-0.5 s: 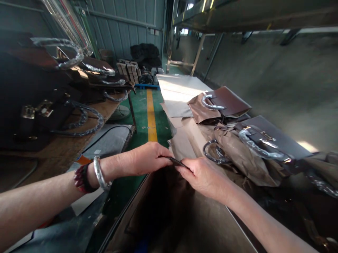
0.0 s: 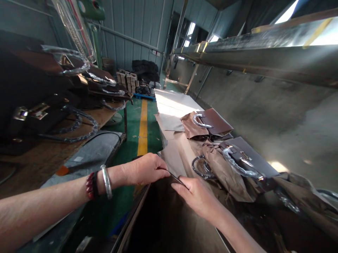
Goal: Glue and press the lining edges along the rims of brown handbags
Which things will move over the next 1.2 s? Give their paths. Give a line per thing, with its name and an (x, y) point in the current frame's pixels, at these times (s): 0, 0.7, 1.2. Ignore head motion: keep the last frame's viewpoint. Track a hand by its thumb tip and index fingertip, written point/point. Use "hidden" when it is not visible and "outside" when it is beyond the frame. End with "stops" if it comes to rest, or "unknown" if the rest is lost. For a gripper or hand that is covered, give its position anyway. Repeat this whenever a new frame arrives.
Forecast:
brown handbag with tan lining: (166, 221) (168, 222) (169, 231)
left hand: (167, 173)/(165, 179) (171, 176)/(169, 183) (184, 191)/(178, 197)
right hand: (173, 184)/(183, 196) (187, 194)/(198, 207) (184, 199)/(186, 207)

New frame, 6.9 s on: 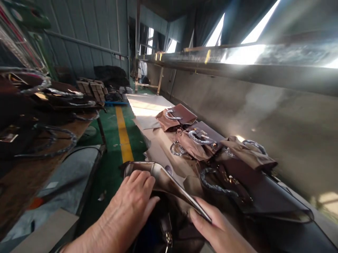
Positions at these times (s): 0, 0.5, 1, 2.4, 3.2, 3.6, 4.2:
brown handbag with tan lining: (156, 207) (161, 199) (165, 192) (170, 192) (171, 191) (171, 192) (171, 185)

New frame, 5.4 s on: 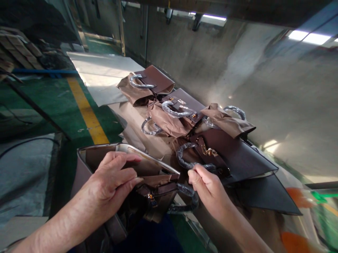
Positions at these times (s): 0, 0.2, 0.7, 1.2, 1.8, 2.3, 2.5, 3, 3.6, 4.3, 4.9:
brown handbag with tan lining: (129, 197) (130, 196) (132, 191) (133, 189) (132, 190) (123, 195) (122, 196) (122, 199) (122, 201) (122, 198) (121, 195)
left hand: (136, 176)/(136, 185) (135, 176)/(136, 185) (134, 176)/(136, 184) (138, 167)/(138, 177) (142, 161)/(141, 170) (139, 160)/(139, 172) (138, 162)/(138, 173) (137, 165)/(134, 176) (138, 165)/(136, 172) (139, 166)/(136, 174) (135, 171)/(129, 179)
right hand: (189, 171)/(193, 184) (188, 172)/(195, 186) (164, 182)/(160, 173) (163, 179)/(160, 180) (166, 179)/(173, 190) (165, 182)/(174, 195) (165, 184)/(168, 194) (166, 188)/(163, 195) (161, 192)/(168, 196) (160, 183)/(160, 182) (155, 175)/(163, 188)

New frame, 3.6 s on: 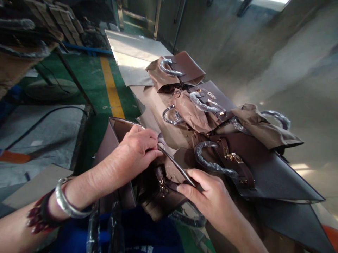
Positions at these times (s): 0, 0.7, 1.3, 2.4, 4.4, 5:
brown handbag with tan lining: (140, 179) (140, 177) (140, 173) (131, 175) (126, 182) (127, 181)
left hand: (159, 150)/(156, 156) (159, 151)/(155, 158) (156, 155)/(149, 161) (150, 145)/(146, 146) (138, 141)/(135, 144) (139, 140)/(133, 143)
right hand: (178, 183)/(183, 188) (177, 174)/(176, 172) (175, 164)/(179, 179) (172, 170)/(178, 184) (155, 164)/(173, 177) (155, 164)/(171, 178)

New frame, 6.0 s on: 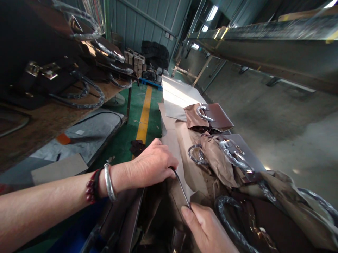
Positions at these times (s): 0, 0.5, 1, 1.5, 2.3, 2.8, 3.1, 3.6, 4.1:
brown handbag with tan lining: (153, 207) (154, 210) (151, 203) (150, 206) (151, 215) (154, 210) (154, 207) (154, 210) (157, 206)
left hand: (174, 174)/(173, 172) (173, 173)/(173, 175) (168, 169)/(167, 168) (164, 167)/(167, 162) (162, 178)/(160, 181) (164, 164)/(164, 167) (164, 162)/(164, 165) (165, 162)/(164, 164) (168, 164)/(166, 167)
right hand: (184, 205)/(185, 227) (178, 190)/(176, 196) (173, 179)/(181, 194) (174, 176)/(180, 191) (175, 180)/(176, 191) (174, 179)/(179, 193) (173, 180)/(180, 194) (173, 180)/(179, 194) (174, 181)/(171, 183)

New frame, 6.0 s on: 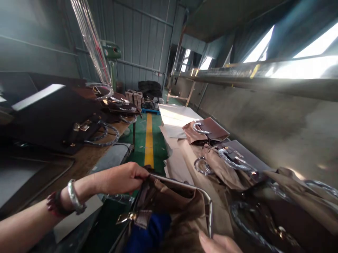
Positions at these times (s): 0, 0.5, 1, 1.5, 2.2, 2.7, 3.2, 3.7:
brown handbag with tan lining: (166, 218) (164, 217) (157, 207) (157, 204) (157, 203) (157, 204) (157, 206) (165, 207)
left hand: (140, 183)/(144, 193) (150, 190)/(151, 199) (150, 189)/(154, 184) (155, 180)/(157, 184) (157, 176)/(158, 183) (157, 178)/(157, 182) (163, 183)/(156, 189) (168, 180)/(166, 189)

